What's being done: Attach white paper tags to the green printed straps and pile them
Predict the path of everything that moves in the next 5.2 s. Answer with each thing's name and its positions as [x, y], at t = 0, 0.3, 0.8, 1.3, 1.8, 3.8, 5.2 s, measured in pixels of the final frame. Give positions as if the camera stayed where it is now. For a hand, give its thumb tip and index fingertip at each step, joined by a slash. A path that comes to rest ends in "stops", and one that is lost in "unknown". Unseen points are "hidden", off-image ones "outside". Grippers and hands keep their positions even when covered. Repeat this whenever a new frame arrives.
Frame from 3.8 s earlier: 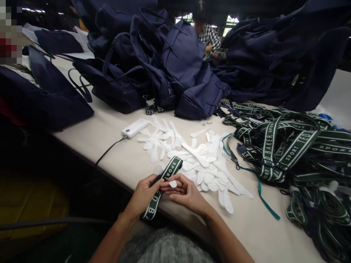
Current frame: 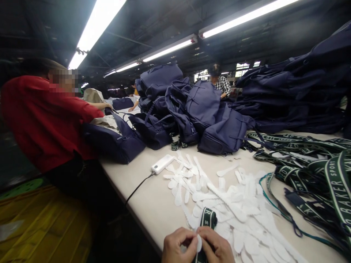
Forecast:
green printed strap: [206, 230] [203, 244] [203, 227] [198, 240] [202, 245] [190, 227] outside
white paper tag: [199, 243] [198, 243] [197, 233] [194, 231] [198, 227] [191, 229] [287, 229]
left hand: [195, 238]/[198, 244] [196, 238]/[197, 245] [195, 237]/[196, 241] [191, 229]/[189, 236] [194, 222]/[190, 229] [186, 222]/[185, 240] unknown
right hand: [199, 237]/[195, 246] [199, 236]/[195, 245] [196, 233]/[202, 255] [203, 227]/[204, 249] [206, 219]/[207, 236] [197, 226]/[188, 233] [310, 238]/[297, 251]

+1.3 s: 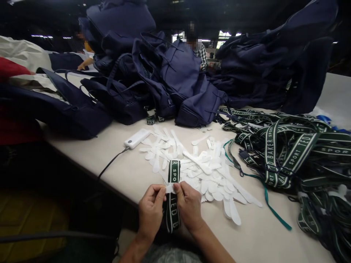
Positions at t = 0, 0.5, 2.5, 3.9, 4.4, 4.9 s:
green printed strap: [173, 194] [176, 197] [166, 186] [241, 195] outside hidden
white paper tag: [170, 188] [173, 185] [167, 187] [237, 173] outside hidden
left hand: [167, 188]/[166, 193] [169, 182]/[166, 188] [161, 183]/[161, 197] unknown
right hand: [177, 185]/[178, 199] [180, 178]/[180, 190] [171, 184]/[164, 191] [250, 175]/[240, 185] outside [342, 125]/[333, 124]

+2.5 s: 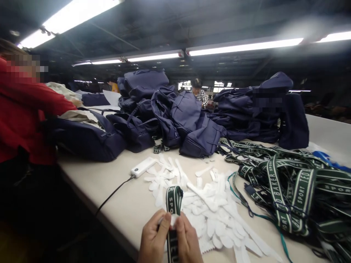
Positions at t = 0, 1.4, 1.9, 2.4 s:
green printed strap: [173, 218] [250, 233] outside hidden
white paper tag: [174, 219] [243, 206] outside hidden
right hand: [179, 216]/[170, 226] [254, 208]/[248, 221] outside [332, 161]/[325, 160]

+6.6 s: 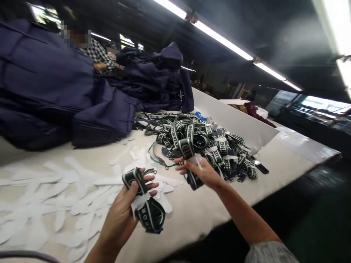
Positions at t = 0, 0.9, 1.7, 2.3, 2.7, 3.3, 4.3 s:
tagged green strap bundle: [144, 201] [244, 112] hidden hidden hidden hidden hidden
tagged green strap bundle: [191, 162] [255, 114] hidden hidden hidden hidden hidden
green printed strap: hidden hidden hidden hidden [175, 139] [35, 132] hidden
left hand: [140, 180]/[142, 173] [124, 207]/[130, 204] [81, 215]/[86, 211] [56, 245]/[64, 238] [63, 233]/[74, 224] [122, 158]/[98, 135] unknown
right hand: [185, 161]/[178, 163] [238, 126]/[243, 125] unknown

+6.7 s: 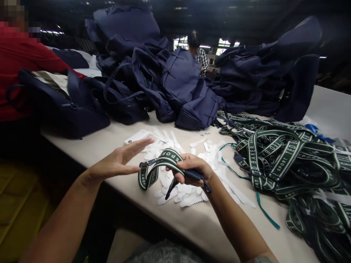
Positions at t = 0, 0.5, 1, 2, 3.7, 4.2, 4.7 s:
green printed strap: [163, 162] [149, 152] [138, 158] [133, 150] [193, 193] [191, 194] [188, 194]
left hand: [142, 171]/[149, 141] [144, 140]/[144, 141] [139, 135]/[137, 136] [126, 127]/[127, 120] unknown
right hand: [179, 164]/[168, 170] [166, 163]/[159, 160] [148, 170]/[150, 171] [139, 171]/[140, 152] [194, 198]/[179, 179] unknown

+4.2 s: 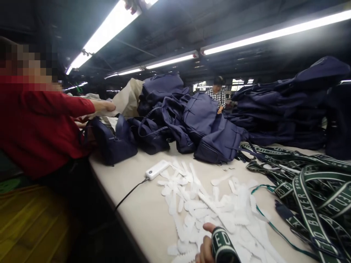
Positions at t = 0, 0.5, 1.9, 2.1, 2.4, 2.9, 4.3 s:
green printed strap: [217, 261] [214, 262] [199, 248] [204, 247] [202, 248] [196, 245] [183, 231]

